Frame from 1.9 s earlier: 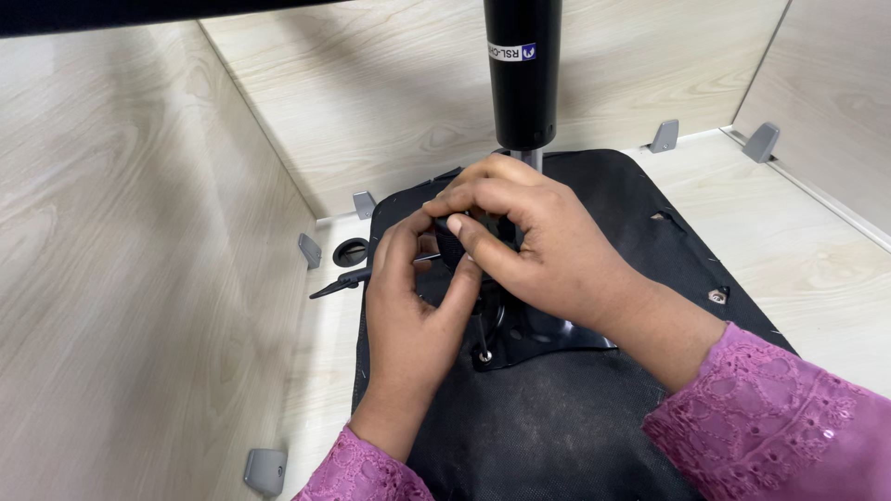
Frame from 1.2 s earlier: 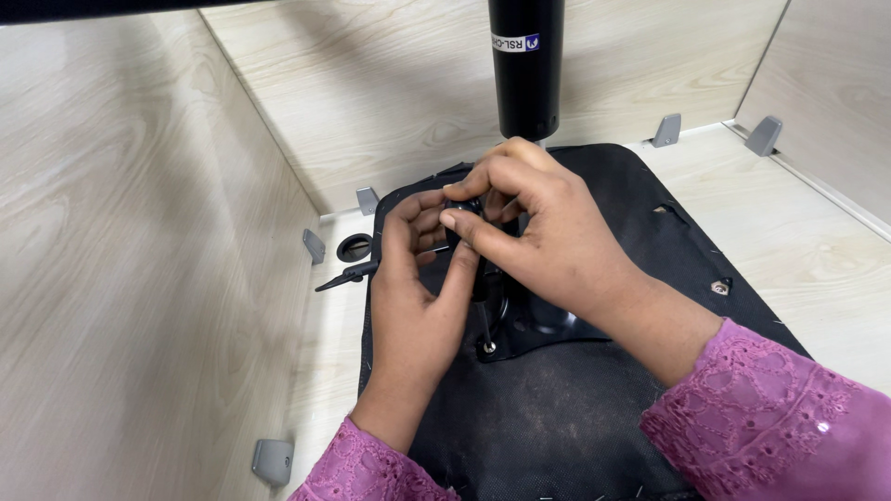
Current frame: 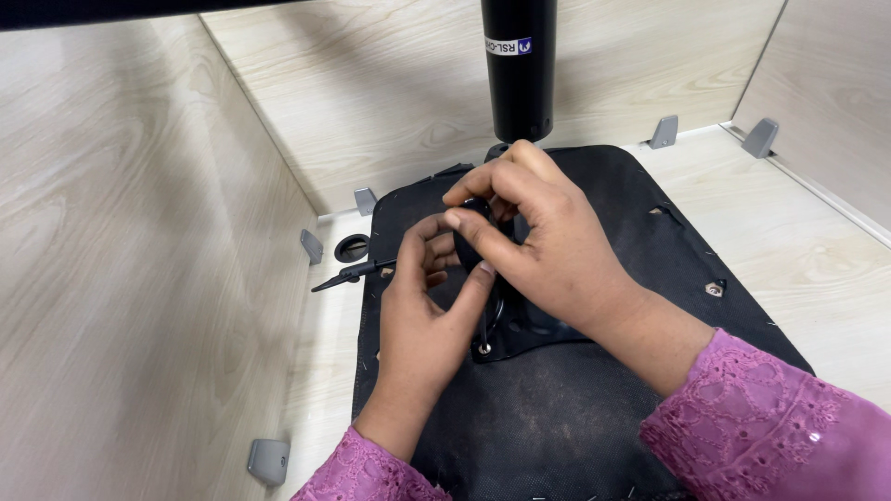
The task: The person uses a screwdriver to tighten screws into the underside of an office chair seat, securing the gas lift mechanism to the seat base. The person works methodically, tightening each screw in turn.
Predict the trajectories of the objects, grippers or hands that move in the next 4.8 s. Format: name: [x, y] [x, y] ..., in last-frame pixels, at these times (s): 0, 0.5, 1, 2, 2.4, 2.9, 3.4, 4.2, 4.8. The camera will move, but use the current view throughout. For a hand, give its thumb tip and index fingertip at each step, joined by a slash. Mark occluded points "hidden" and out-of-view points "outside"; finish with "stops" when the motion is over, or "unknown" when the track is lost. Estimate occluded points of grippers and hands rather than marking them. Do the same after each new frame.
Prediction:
left hand: [492, 263]/[452, 220] [479, 259]/[435, 213] [480, 261]/[450, 217] [490, 263]/[447, 217] [482, 256]/[444, 215] [479, 255]/[446, 222] [482, 354]/[477, 334] [488, 350]/[481, 335] [489, 350]/[484, 338]
right hand: [453, 221]/[458, 202] [448, 225]/[445, 206] [445, 226]/[457, 210] [446, 229]/[452, 205] [446, 221]/[437, 205] [446, 222]/[434, 208] [446, 218]/[441, 203] [456, 219]/[439, 195] [454, 229]/[436, 213]

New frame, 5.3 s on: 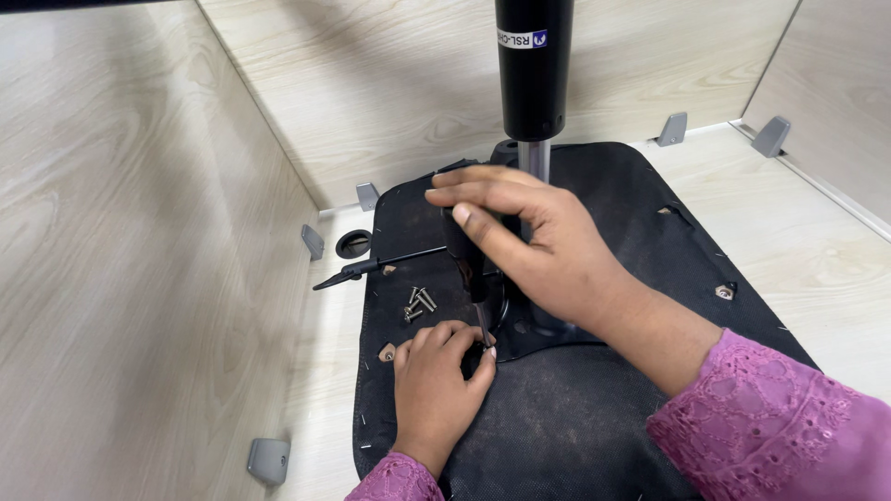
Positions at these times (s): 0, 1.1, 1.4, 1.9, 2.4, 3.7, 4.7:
left hand: [490, 354]/[486, 341] [498, 348]/[485, 338] [507, 288]/[450, 226] [483, 238]/[465, 191] [496, 249]/[452, 200] [489, 248]/[470, 204] [464, 256]/[449, 224]
right hand: [463, 221]/[438, 202] [453, 202]/[443, 195] [438, 235]/[446, 213] [469, 229]/[469, 213] [479, 218]/[457, 200] [491, 211]/[457, 179] [467, 225]/[455, 194]

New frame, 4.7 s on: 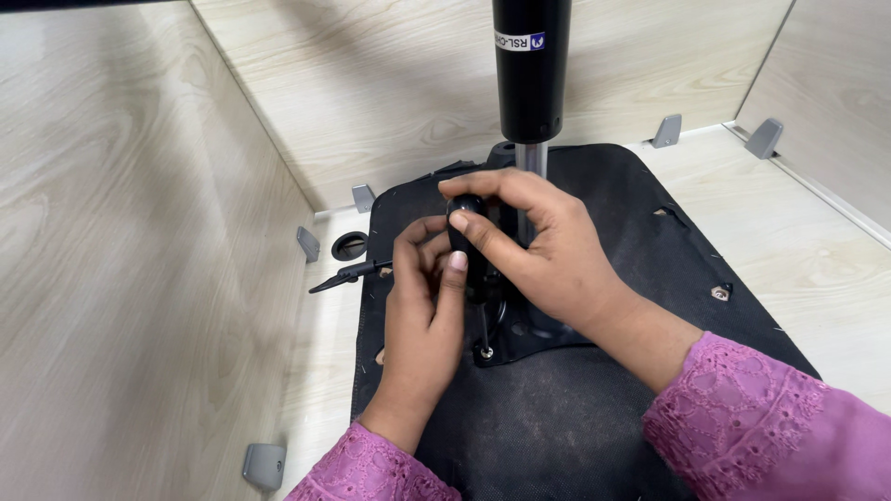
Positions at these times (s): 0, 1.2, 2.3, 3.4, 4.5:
left hand: [458, 256]/[443, 224] [476, 251]/[452, 230] [501, 297]/[463, 254] [489, 353]/[477, 347] [488, 354]/[474, 345]
right hand: [461, 224]/[448, 193] [477, 209]/[444, 195] [426, 253]/[441, 230] [480, 248]/[440, 217] [454, 221]/[423, 195]

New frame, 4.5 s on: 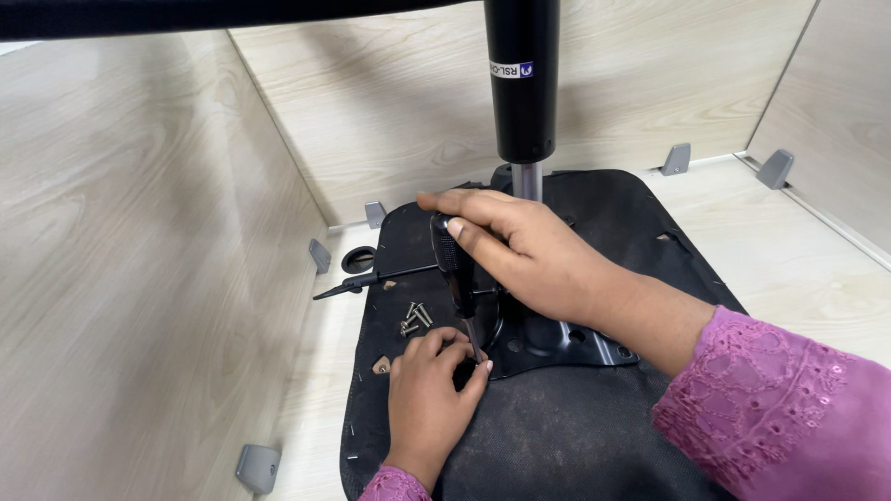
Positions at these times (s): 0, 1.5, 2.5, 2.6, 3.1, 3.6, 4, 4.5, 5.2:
black-handled screwdriver: [459, 283] [474, 278] [478, 280] [479, 282] [481, 291] [477, 292] [468, 291] stops
left hand: [487, 367]/[474, 357] [489, 362]/[478, 355] [491, 360]/[480, 348] [491, 339]/[464, 312] [500, 289]/[464, 265] [509, 283]/[457, 240] [492, 268]/[440, 237] [495, 272]/[467, 233] [485, 258]/[473, 229]
right hand: [453, 231]/[425, 207] [437, 253]/[455, 220] [434, 243]/[467, 209] [439, 245]/[477, 214] [417, 261]/[465, 250] [448, 233]/[420, 222] [455, 230]/[417, 226] [438, 248]/[461, 221] [454, 244]/[443, 207]

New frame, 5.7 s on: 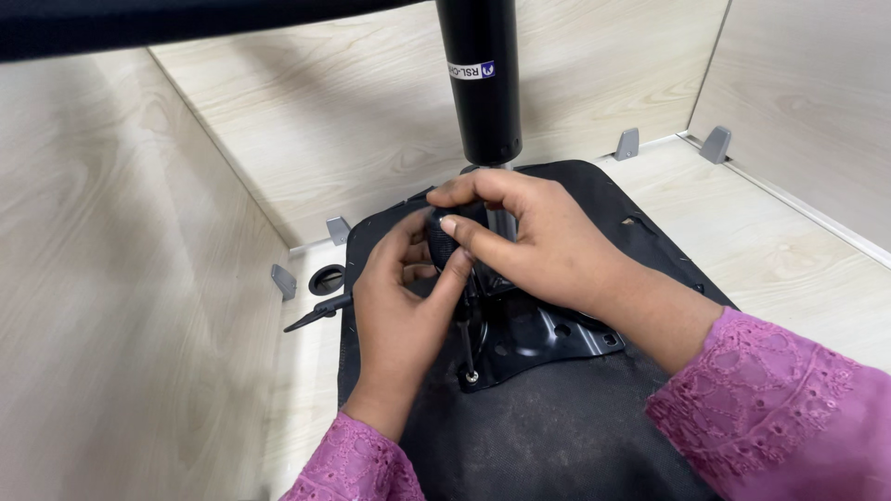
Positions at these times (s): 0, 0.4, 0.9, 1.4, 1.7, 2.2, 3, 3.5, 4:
left hand: [467, 251]/[430, 215] [491, 252]/[451, 207] [463, 263]/[430, 223] [461, 273]/[425, 220] [483, 268]/[447, 236] [443, 255]/[417, 221] [437, 255]/[423, 217] [471, 253]/[428, 220] [455, 242]/[412, 222]
right hand: [445, 228]/[437, 205] [443, 242]/[459, 219] [421, 259]/[430, 230] [432, 250]/[436, 224] [416, 262]/[452, 231] [444, 245]/[441, 216] [434, 241]/[421, 217] [424, 248]/[458, 217] [430, 237]/[431, 220]

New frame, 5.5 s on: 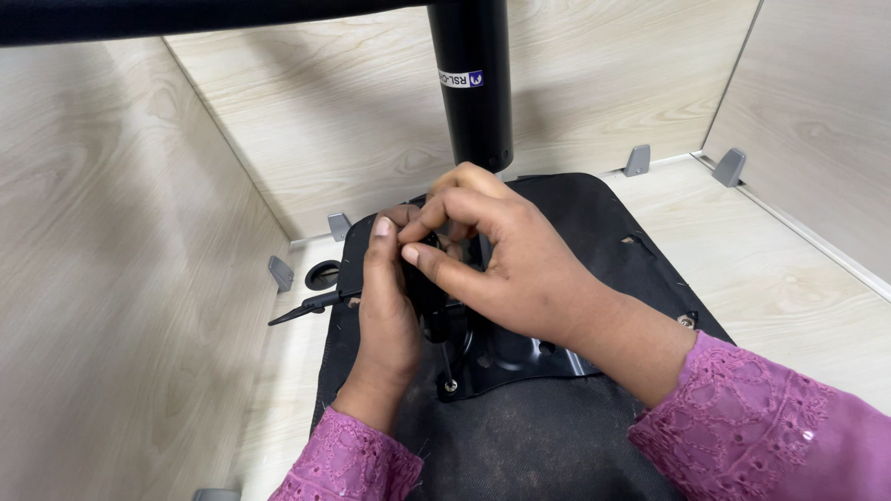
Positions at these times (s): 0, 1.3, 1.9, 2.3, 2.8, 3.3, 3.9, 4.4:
left hand: [377, 219]/[432, 223] [365, 251]/[456, 264] [418, 277]/[445, 224] [419, 280]/[417, 219] [386, 250]/[432, 226] [381, 254]/[434, 223] [385, 263]/[446, 234] [379, 257]/[435, 227]
right hand: [409, 258]/[410, 243] [418, 272]/[404, 203] [415, 262]/[423, 246] [423, 252]/[412, 223] [427, 260]/[404, 238] [427, 252]/[420, 244] [433, 249]/[413, 239] [424, 249]/[405, 237]

